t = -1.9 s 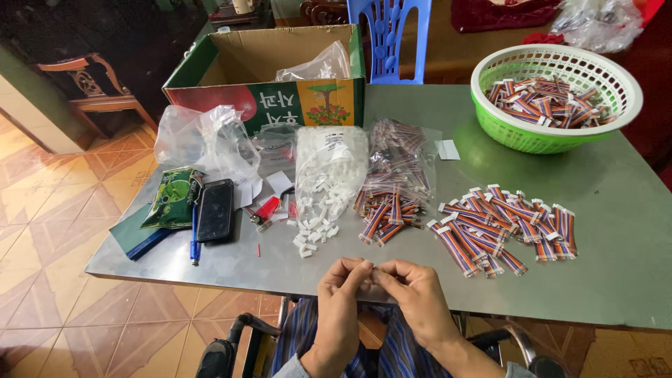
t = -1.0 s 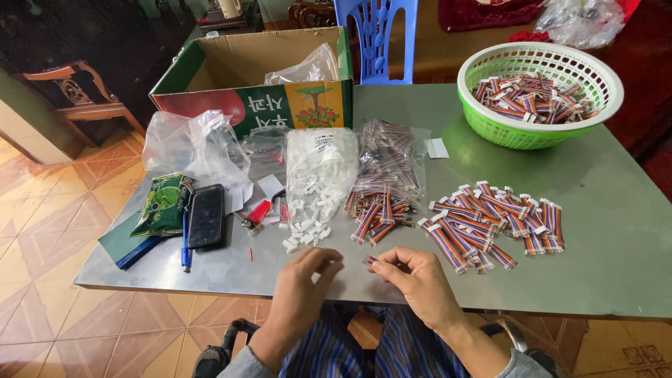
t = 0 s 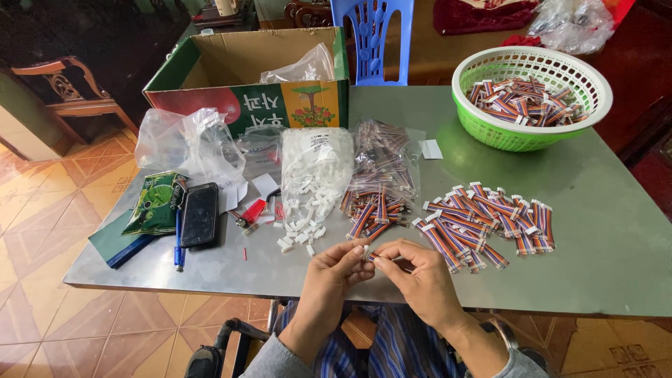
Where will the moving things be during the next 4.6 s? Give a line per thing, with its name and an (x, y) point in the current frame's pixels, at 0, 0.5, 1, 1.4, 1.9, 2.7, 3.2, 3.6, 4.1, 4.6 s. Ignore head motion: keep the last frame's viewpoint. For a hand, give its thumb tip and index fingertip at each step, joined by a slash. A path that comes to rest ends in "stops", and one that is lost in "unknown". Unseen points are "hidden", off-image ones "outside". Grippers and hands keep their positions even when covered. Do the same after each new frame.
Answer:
left hand: (362, 249)/(369, 242) (363, 252)/(370, 247) (363, 254)/(371, 249) (367, 264)/(372, 254) (364, 265)/(370, 256) (366, 264)/(373, 256) (363, 251)/(370, 260) (362, 258)/(368, 267) stops
right hand: (377, 260)/(377, 267) (377, 261)/(379, 271) (378, 262)/(380, 274) (377, 265)/(379, 277) (378, 264)/(380, 277) (374, 270)/(377, 280) (368, 265)/(371, 275) (370, 264)/(371, 278) (367, 267)/(367, 275) (369, 265)/(378, 282)

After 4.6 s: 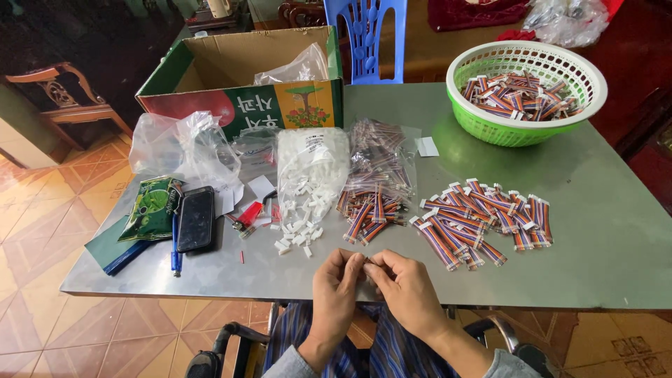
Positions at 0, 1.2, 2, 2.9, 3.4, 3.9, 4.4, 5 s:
multicolored ribbon cable: (365, 264) (450, 252) stops
multicolored ribbon cable: hidden (373, 236) (374, 282) (360, 271) (371, 257) (372, 259) (374, 259) (373, 267)
small white plastic connector: hidden hidden (307, 252) (307, 252) (307, 248) (349, 256) (361, 255) (366, 264)
left hand: (359, 255)/(362, 270) (375, 259)/(366, 235) (364, 278)/(364, 257) (353, 262)/(351, 273) (306, 253)/(314, 250) (351, 257)/(347, 259) (356, 252)/(361, 247) (361, 262)/(365, 254)
right hand: (366, 265)/(376, 282) (374, 258)/(370, 248) (365, 269)/(373, 282) (355, 271)/(353, 280) (369, 260)/(369, 269) (371, 262)/(367, 267) (373, 263)/(371, 271) (374, 267)/(381, 282)

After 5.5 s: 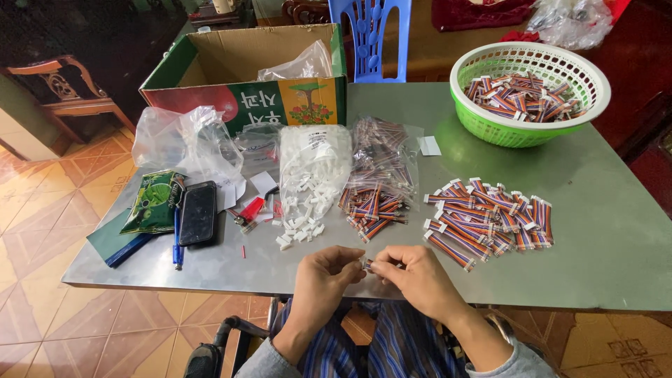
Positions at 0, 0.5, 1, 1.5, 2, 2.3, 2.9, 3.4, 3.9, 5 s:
multicolored ribbon cable: (374, 265) (372, 259) (373, 262) (368, 258) (366, 260) (368, 261) (412, 247) (438, 234) stops
small white plastic connector: (364, 261) (366, 257) (367, 260) (365, 254) (375, 248) (381, 244) (391, 238) (431, 215) stops
multicolored ribbon cable: hidden hidden hidden hidden hidden hidden hidden (384, 243) (382, 236) (373, 289)
left hand: (359, 265)/(366, 257) (361, 258)/(367, 251) (363, 261)/(368, 254) (360, 249)/(365, 262) (360, 249)/(364, 263) (361, 249)/(362, 264) (370, 241)/(361, 241) (354, 244)/(364, 227) (377, 259)/(365, 244) (373, 268)/(368, 272)
right hand: (372, 265)/(378, 281) (370, 260)/(378, 275) (370, 265)/(373, 277) (367, 259)/(366, 270) (366, 260)/(368, 268) (366, 261)/(370, 274) (392, 244)/(398, 255) (425, 239)/(428, 225) (371, 256)/(370, 261) (359, 278)/(367, 288)

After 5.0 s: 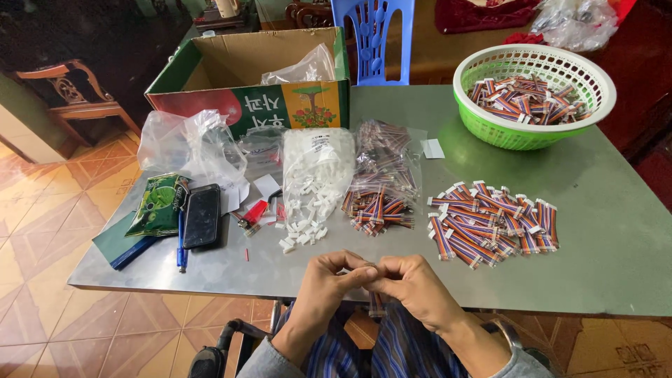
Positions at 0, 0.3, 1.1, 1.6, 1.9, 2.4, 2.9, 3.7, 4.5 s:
multicolored ribbon cable: (376, 292) (384, 299) (380, 252) (382, 255) (380, 255) (379, 253) (378, 257) (381, 264) (378, 263)
small white plastic connector: hidden hidden (317, 232) (346, 243) (366, 251) (365, 250) (366, 253) (370, 261) (369, 260)
left hand: (376, 271)/(371, 275) (379, 270)/(369, 278) (330, 235)/(324, 229) (359, 250)/(358, 249) (362, 251)/(363, 248) (363, 252)/(367, 245) (363, 250)/(369, 245) (367, 265)/(372, 254) (364, 258)/(373, 254)
right hand: (362, 281)/(370, 291) (368, 285)/(374, 294) (379, 256)/(377, 265) (379, 255)/(383, 269) (381, 259)/(378, 266) (381, 256)/(379, 265) (378, 261)/(375, 267) (378, 264)/(381, 277) (375, 264)/(376, 277)

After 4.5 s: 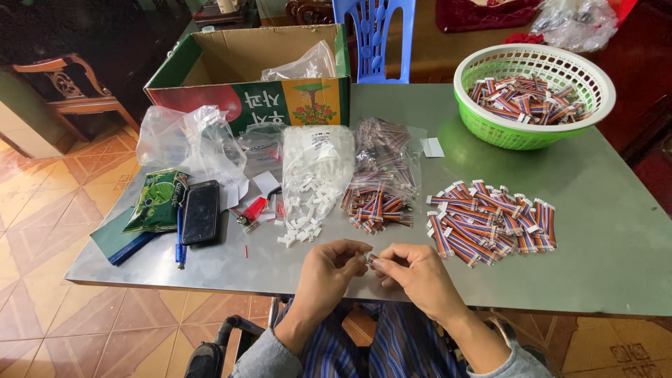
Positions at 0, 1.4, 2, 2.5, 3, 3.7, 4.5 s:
multicolored ribbon cable: (377, 260) (370, 261) (371, 262) (370, 258) (372, 259) (475, 227) (465, 240)
small white plastic connector: (369, 257) (366, 256) hidden hidden hidden (456, 219) (448, 222)
left hand: (363, 255)/(372, 252) (362, 251)/(366, 262) (369, 256)/(370, 268) (364, 249)/(366, 265) (363, 249)/(362, 267) (367, 210)/(370, 212) (377, 262)/(366, 238)
right hand: (374, 261)/(375, 274) (368, 263)/(369, 273) (373, 261)/(372, 271) (367, 259)/(368, 271) (368, 258)/(373, 276) (461, 226)/(466, 225) (371, 260)/(370, 266)

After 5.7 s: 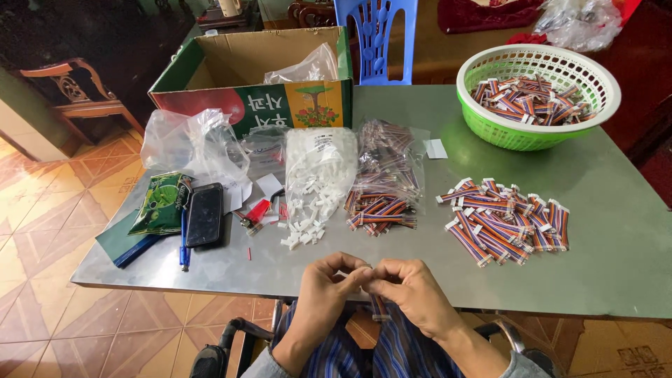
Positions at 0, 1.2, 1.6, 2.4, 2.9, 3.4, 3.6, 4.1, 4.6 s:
multicolored ribbon cable: (377, 297) (380, 255) (377, 260) (382, 260) stops
small white plastic connector: hidden (294, 242) (342, 251) (368, 257) stops
left hand: (371, 270)/(367, 274) (299, 244)/(294, 245) (343, 254)/(346, 251) (365, 254)/(372, 250) (367, 263)/(372, 256) stops
right hand: (362, 282)/(370, 293) (379, 258)/(377, 265) (375, 260)/(377, 274) (378, 263)/(376, 271) (378, 267)/(384, 281) (378, 264)/(379, 278) stops

